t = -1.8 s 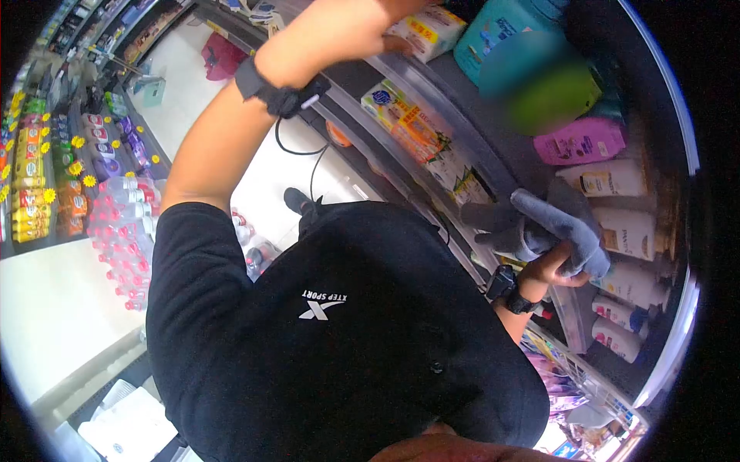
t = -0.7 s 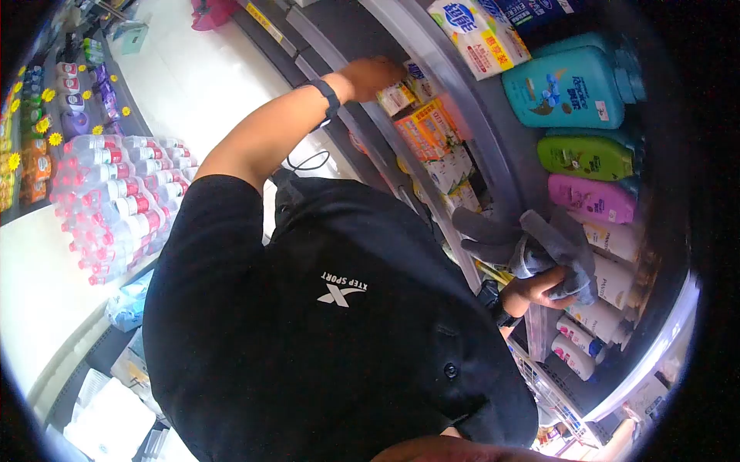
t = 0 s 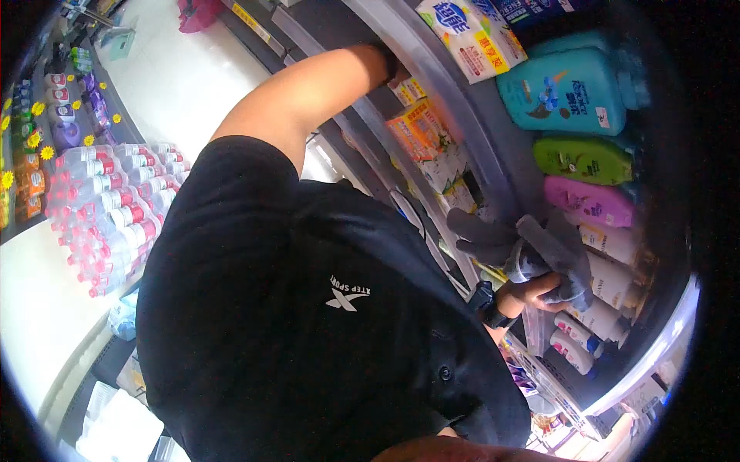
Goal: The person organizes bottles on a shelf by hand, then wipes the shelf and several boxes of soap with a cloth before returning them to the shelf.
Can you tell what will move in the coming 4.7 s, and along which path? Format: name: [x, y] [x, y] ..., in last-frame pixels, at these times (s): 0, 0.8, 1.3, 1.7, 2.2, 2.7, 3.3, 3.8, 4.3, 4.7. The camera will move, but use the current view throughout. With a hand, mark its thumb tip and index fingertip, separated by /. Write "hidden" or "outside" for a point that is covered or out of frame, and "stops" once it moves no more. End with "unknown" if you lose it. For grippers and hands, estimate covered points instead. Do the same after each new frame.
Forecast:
gray-blue cleaning cloth: [536, 248] [540, 256] [523, 252] [538, 262] [546, 268] [542, 265] [537, 265] [535, 258] [531, 257] [511, 244]
white and yellow soap multipack: hidden hidden [391, 102] [551, 61] [568, 36] [553, 19] [550, 11] stops
white and yellow soap multipack: [408, 90] [400, 98] [350, 102] [485, 21] [532, 57] [515, 43] [501, 28] stops
left hand: [418, 82]/[425, 64] [408, 99]/[418, 80] [360, 116]/[376, 85] [518, 27]/[606, 39] [559, 68]/[611, 61] [542, 40]/[592, 26] [517, 83]/[560, 70] [420, 148]/[416, 98] [405, 147]/[424, 110] [406, 143]/[421, 111]
right hand: [557, 276]/[573, 270] [553, 271]/[572, 263] [531, 258]/[547, 256] [547, 268]/[558, 269] [550, 268]/[562, 273] [545, 268]/[559, 274] [547, 272]/[566, 264] [542, 273]/[568, 263] [557, 278]/[565, 262] [504, 265]/[532, 250]

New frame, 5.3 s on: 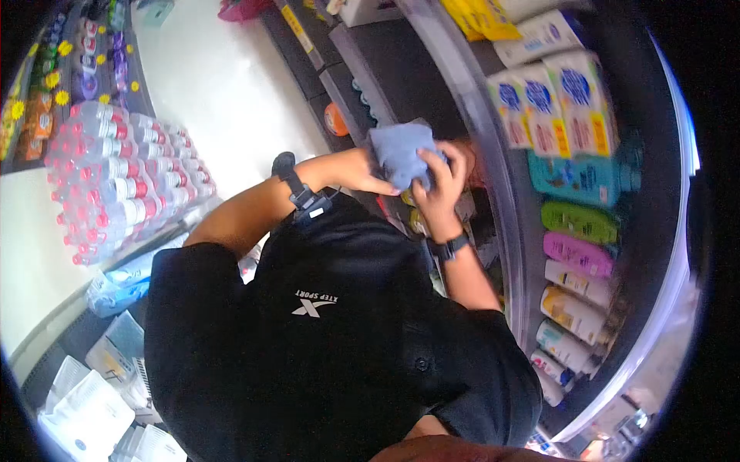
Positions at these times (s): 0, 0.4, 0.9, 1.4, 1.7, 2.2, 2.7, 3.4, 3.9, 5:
gray-blue cleaning cloth: [402, 154] [429, 79] [414, 59] [411, 68] [380, 56] [386, 62] [396, 77] [399, 120] [390, 51] [373, 121]
yellow soap packet: [488, 14] [488, 14] [488, 14] [488, 14] [488, 14] [488, 14] [488, 14] [492, 32] [363, 46] [372, 59]
left hand: [394, 196]/[410, 169] [408, 108]/[414, 89] [402, 72]/[407, 55] [418, 75]/[405, 58] [406, 85]/[387, 57] [414, 84]/[397, 60] [395, 108]/[399, 104] [459, 14]/[498, 5] [358, 33]/[355, 26] [360, 65]/[374, 50]
right hand: [415, 175]/[419, 154] [435, 96]/[453, 95] [411, 80]/[418, 74] [400, 108]/[407, 100] [399, 106]/[405, 97] [392, 103]/[398, 94] [399, 98]/[410, 94] [430, 129]/[445, 114] [369, 62]/[398, 22] [395, 102]/[402, 100]

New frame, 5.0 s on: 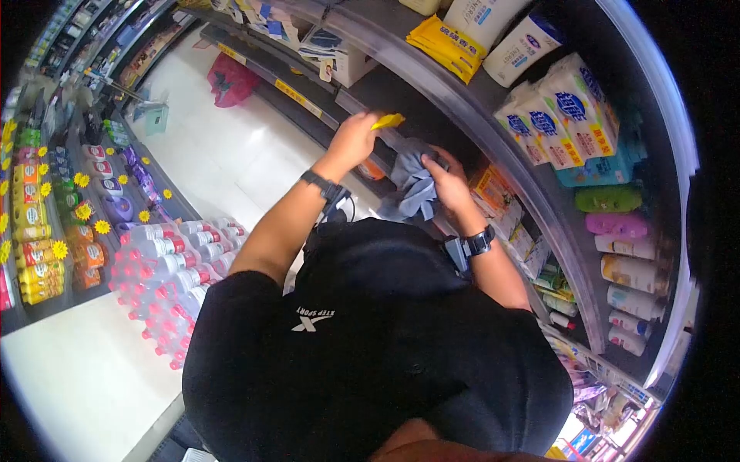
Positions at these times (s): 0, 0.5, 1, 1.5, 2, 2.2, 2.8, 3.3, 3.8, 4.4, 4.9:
gray-blue cleaning cloth: [412, 179] [427, 193] [424, 200] [426, 173] [429, 162] [432, 149] [395, 98] [343, 100] [391, 174] [432, 219] [417, 203]
yellow soap packet: [387, 121] [404, 112] [392, 113] stops
yellow soap packet: [446, 45] [446, 45] [446, 45] [446, 45] [457, 52] [445, 46] [360, 121] [337, 136] [350, 115] [392, 104] [395, 105]
left hand: [379, 131]/[385, 112] [386, 114]/[397, 109] [382, 120]/[394, 113] [428, 20]/[422, 3] [437, 28]/[421, 10] [421, 23]/[414, 10] [363, 118]/[365, 115] [305, 105]/[311, 105] [331, 96]/[333, 100] [394, 88]/[394, 76] [416, 120]/[416, 95]
right hand: [424, 157]/[427, 148] [446, 170]/[453, 167] [444, 179]/[449, 176] [434, 165]/[444, 152] [438, 159]/[448, 141] [447, 164]/[461, 141] [396, 110]/[405, 75] [351, 103]/[340, 90] [402, 154]/[394, 154] [446, 204]/[440, 203] [428, 187]/[423, 187]

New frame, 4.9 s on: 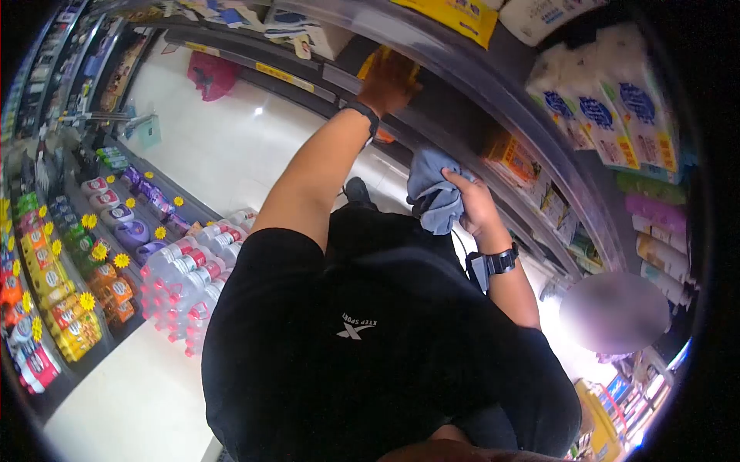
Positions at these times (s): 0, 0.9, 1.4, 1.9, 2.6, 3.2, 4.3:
gray-blue cleaning cloth: [435, 188] [475, 178] [456, 154] [360, 219] [421, 189] [503, 214] [619, 251]
white and yellow soap multipack: [639, 100] [639, 100] [639, 100] [639, 100] [639, 100] [639, 100] [655, 108]
yellow soap packet: [453, 14] [465, 9] [375, 160] [295, 208] [356, 98] [396, 76] [559, 176]
left hand: [419, 85]/[413, 55] [455, 7]/outside [382, 138]/[411, 82] [229, 194]/[255, 155] [348, 84]/[338, 83] [384, 56]/[376, 44] unknown
right hand: [446, 170]/[440, 168] [488, 182]/[485, 150] [417, 194]/[442, 163] [359, 150]/[338, 122] [433, 163]/[420, 146] [524, 198]/[522, 182] [637, 267]/[645, 228]

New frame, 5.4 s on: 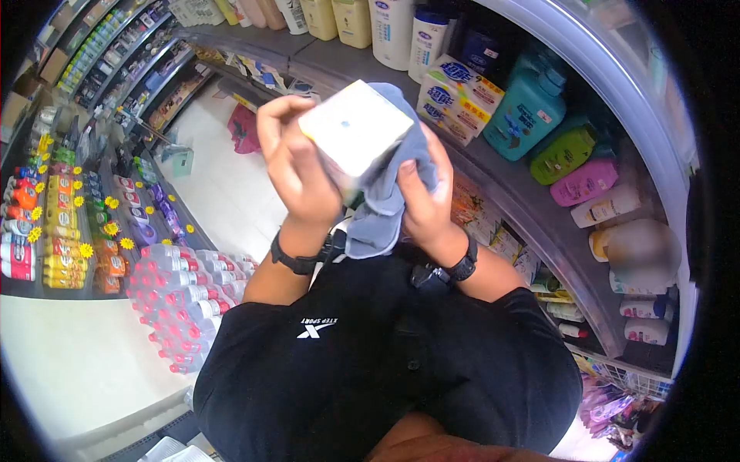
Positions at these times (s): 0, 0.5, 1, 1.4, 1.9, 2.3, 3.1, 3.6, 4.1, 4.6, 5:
gray-blue cleaning cloth: [391, 185] [367, 178] [362, 158] [370, 176] [389, 192] [386, 202] [408, 227] [392, 214] [430, 218] [479, 193] [482, 158]
white and yellow soap multipack: [354, 131] [313, 161] [316, 136] [314, 136] [353, 152] [368, 151] [405, 163] [397, 163] [394, 157] [388, 143] hidden
white and yellow soap multipack: [461, 88] [461, 88] [461, 88] [461, 88] [461, 88] [461, 88] [461, 88] [461, 88] [461, 88] [464, 92] [424, 106]
left hand: [299, 146]/[305, 92] [268, 204]/[313, 121] [290, 160]/[298, 115] [255, 149]/[300, 94] [315, 115]/[365, 112] [369, 146]/[363, 133] [415, 157]/[424, 139] [407, 164]/[416, 151] [402, 144]/[410, 116] [456, 119]/[447, 49] [418, 154]/[401, 64]
right hand: [400, 161]/[396, 120] [365, 149]/[349, 108] [354, 156]/[361, 103] [370, 141]/[354, 120] [383, 161]/[378, 142] [384, 164]/[382, 156] [404, 201]/[431, 184] [388, 188]/[411, 182] [431, 203]/[450, 184] [515, 188]/[533, 181] [462, 143]/[519, 134]

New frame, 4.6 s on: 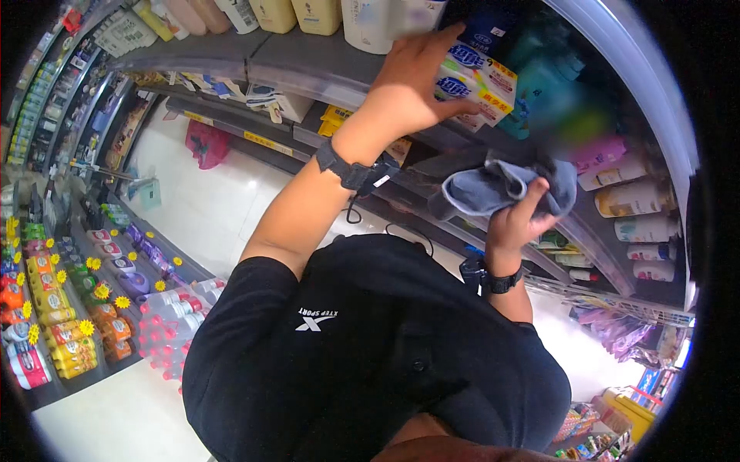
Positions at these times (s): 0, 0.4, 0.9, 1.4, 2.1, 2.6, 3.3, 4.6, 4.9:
gray-blue cleaning cloth: [503, 188] [524, 169] [325, 155] [332, 189] [295, 187] [292, 186] [316, 200] [343, 173] [390, 204]
white and yellow soap multipack: [474, 79] [460, 116] [272, 152] [252, 176] [259, 212] [259, 187] [270, 169] [305, 179] [341, 163]
left hand: [470, 110]/[456, 31] [470, 183]/[426, 63] [269, 216]/[250, 141] [246, 217]/[201, 180] [305, 236]/[230, 199] [283, 202]/[237, 176] [306, 222]/[241, 162] [293, 180]/[300, 167] [340, 180]/[328, 139]
right hand: [542, 181]/[555, 169] [507, 157]/[555, 135] [322, 212]/[293, 185] [351, 169]/[329, 123] [283, 183]/[250, 150] [307, 189]/[260, 169] [302, 165]/[291, 124] [329, 184]/[329, 156] [378, 204]/[377, 181]

